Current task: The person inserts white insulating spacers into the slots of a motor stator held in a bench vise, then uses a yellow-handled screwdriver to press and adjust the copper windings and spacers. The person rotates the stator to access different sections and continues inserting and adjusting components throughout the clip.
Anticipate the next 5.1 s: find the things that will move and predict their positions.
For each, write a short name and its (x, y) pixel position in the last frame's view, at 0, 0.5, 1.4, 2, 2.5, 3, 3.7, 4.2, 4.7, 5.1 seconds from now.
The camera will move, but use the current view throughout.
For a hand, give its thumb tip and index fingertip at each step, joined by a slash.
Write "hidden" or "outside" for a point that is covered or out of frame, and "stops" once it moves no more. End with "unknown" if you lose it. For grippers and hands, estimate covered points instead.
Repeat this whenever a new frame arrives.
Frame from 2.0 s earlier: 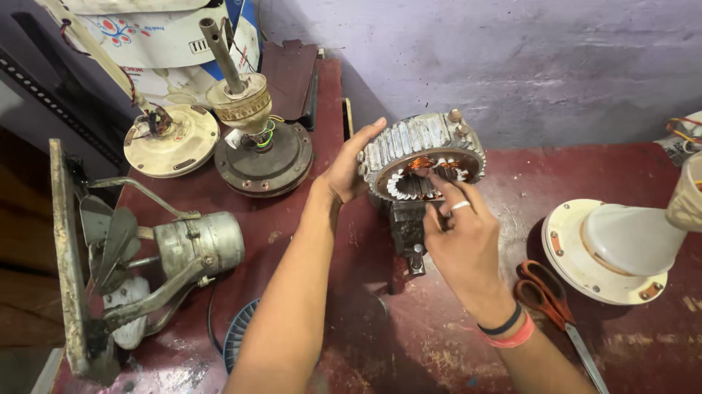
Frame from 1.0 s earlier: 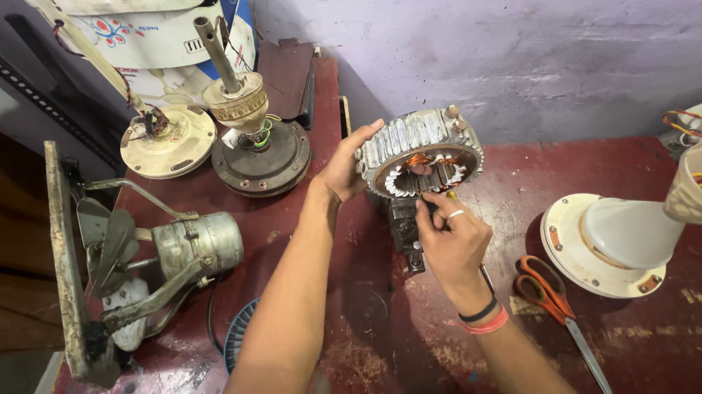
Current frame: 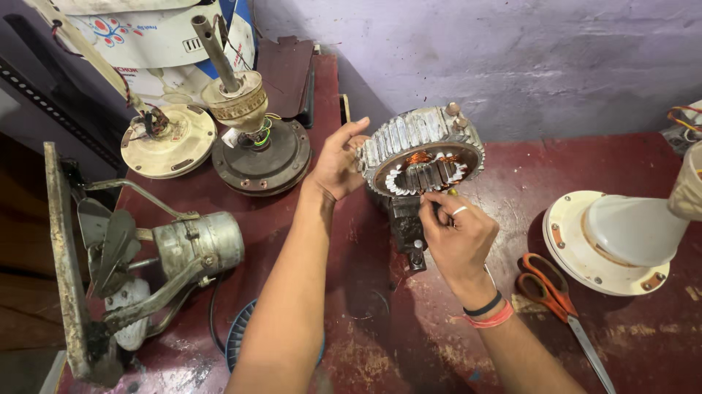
left hand: (362, 119)/(369, 148) (371, 126)/(390, 134) (374, 132)/(398, 135) stops
right hand: (427, 200)/(430, 194) (426, 200)/(430, 196) (438, 191)/(444, 197) (435, 179)/(443, 197) (440, 184)/(445, 205) (447, 196)/(450, 211) (444, 184)/(500, 131) (436, 190)/(443, 146) (441, 192)/(443, 149) (440, 190)/(449, 135)

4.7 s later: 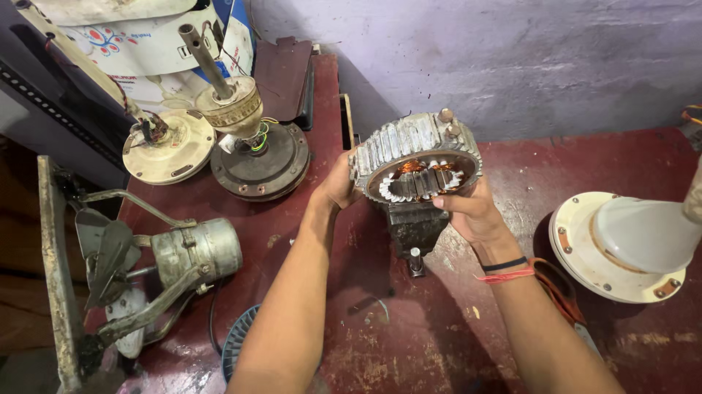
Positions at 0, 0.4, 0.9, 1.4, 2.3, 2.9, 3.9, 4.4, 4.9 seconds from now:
left hand: (368, 145)/(390, 145) (369, 142)/(390, 142) (321, 158)/(334, 161) (479, 256)/(448, 245) outside (429, 241)/(427, 204) (437, 222)/(430, 212) (448, 205)/(441, 202) (417, 236)/(404, 230)
right hand: (436, 201)/(438, 155) (434, 199)/(444, 142) (439, 201)/(442, 152) (438, 205)/(440, 158) (432, 204)/(434, 163) (436, 207)/(436, 167) (444, 208)/(437, 166) (453, 200)/(441, 167) (485, 210)/(485, 185)

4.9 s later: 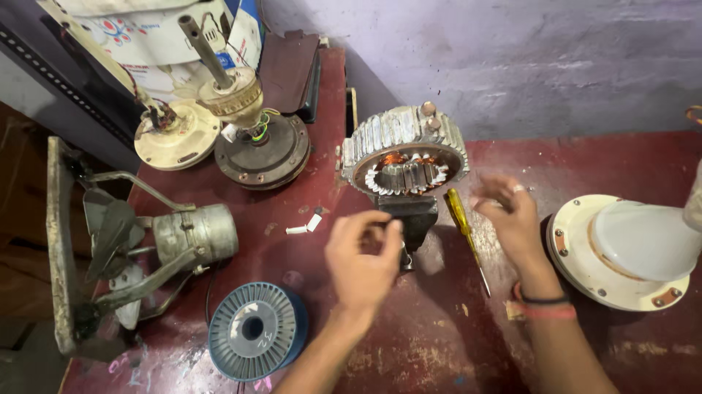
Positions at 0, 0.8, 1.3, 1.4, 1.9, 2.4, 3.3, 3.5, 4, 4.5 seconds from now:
yellow-handled screwdriver: (466, 235) (565, 286) (524, 255) (521, 254) (521, 241) (513, 284) (404, 270) (397, 273) (400, 269) (398, 265)
left hand: (394, 223)/(382, 216) (403, 196)/(390, 159) stops
right hand: (471, 203)/(475, 179) (505, 252)/(519, 247) (485, 231)/(503, 226) (482, 229)/(502, 227) (491, 227)/(501, 220) (465, 241)/(480, 239) (394, 242)/(393, 230) (390, 250)/(387, 232) (390, 242)/(389, 228) (396, 248)/(392, 230)

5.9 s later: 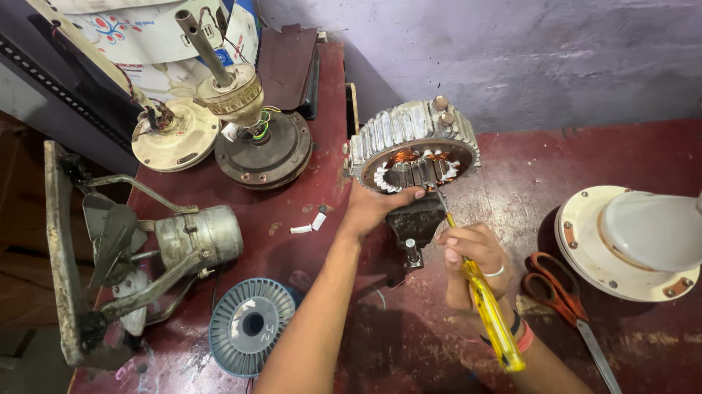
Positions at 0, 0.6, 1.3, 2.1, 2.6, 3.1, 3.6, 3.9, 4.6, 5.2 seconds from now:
yellow-handled screwdriver: (476, 279) (473, 279) (465, 270) (470, 272) (487, 285) (500, 279) (480, 281) (475, 285) (454, 284) (439, 275)
left hand: (423, 195)/(407, 157) (422, 195)/(409, 159) (422, 196)/(409, 157) (424, 198)/(407, 157) (413, 205)/(355, 153) (422, 194)/(405, 156) stops
right hand: (449, 246)/(455, 240) (450, 245)/(453, 242) (449, 232)/(448, 221) (450, 232)/(451, 218) (447, 237)/(457, 230) (459, 228)/(465, 224) (455, 235)/(459, 234) (444, 239)/(450, 238) (432, 235)/(440, 233) (421, 227)/(426, 221)

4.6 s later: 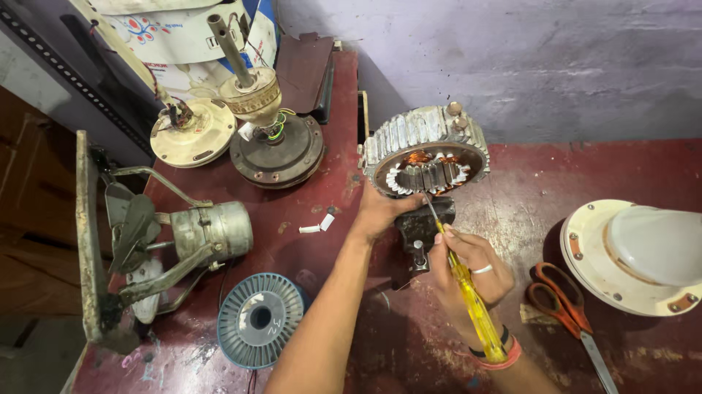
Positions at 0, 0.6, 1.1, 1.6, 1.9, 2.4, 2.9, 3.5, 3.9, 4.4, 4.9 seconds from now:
yellow-handled screwdriver: (462, 280) (447, 272) (441, 258) (488, 287) (492, 280) (610, 299) (489, 265) (495, 276) stops
left hand: (426, 200)/(412, 160) (426, 201)/(416, 163) (424, 199)/(415, 160) (427, 202)/(418, 166) (428, 202)/(417, 165) (427, 202)/(416, 163) (433, 198)/(405, 160) (457, 248)/(451, 240) (453, 253)/(446, 243) (448, 244)/(442, 216) (439, 221)/(436, 197)
right hand: (440, 235)/(448, 234) (430, 228)/(435, 222) (424, 215)/(428, 213) (459, 239)/(461, 239) (462, 233)/(465, 231) (552, 242)/(555, 244) (483, 272)/(499, 271) (452, 196)/(450, 128) (453, 195)/(460, 127) (444, 198)/(443, 156) (446, 200)/(444, 157)

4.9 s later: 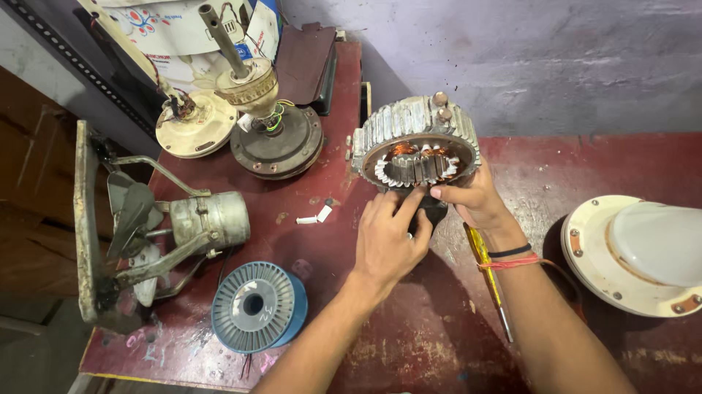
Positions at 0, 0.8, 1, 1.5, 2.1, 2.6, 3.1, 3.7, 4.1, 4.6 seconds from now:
blue spool of copper wire: (257, 306) (257, 306) (257, 306) (257, 306) (265, 304) (333, 294) (254, 295) (202, 250) (153, 291) (280, 313)
left hand: (423, 213)/(421, 188) (415, 216)/(425, 190) (413, 217)/(426, 190) (424, 225)/(424, 192) (292, 350)/(269, 257) (271, 326)/(318, 220) (212, 278)/(243, 208) (151, 260)/(143, 214) (118, 328)/(121, 228) (312, 324)/(257, 263)
right hand: (433, 192)/(433, 148) (433, 188)/(434, 149) (433, 188)/(435, 148) (458, 192)/(475, 146) (422, 328)/(425, 320) (420, 314)/(383, 247) (530, 280)/(520, 297) (646, 262)/(650, 308) (617, 267)/(625, 299) (497, 286)/(504, 277)

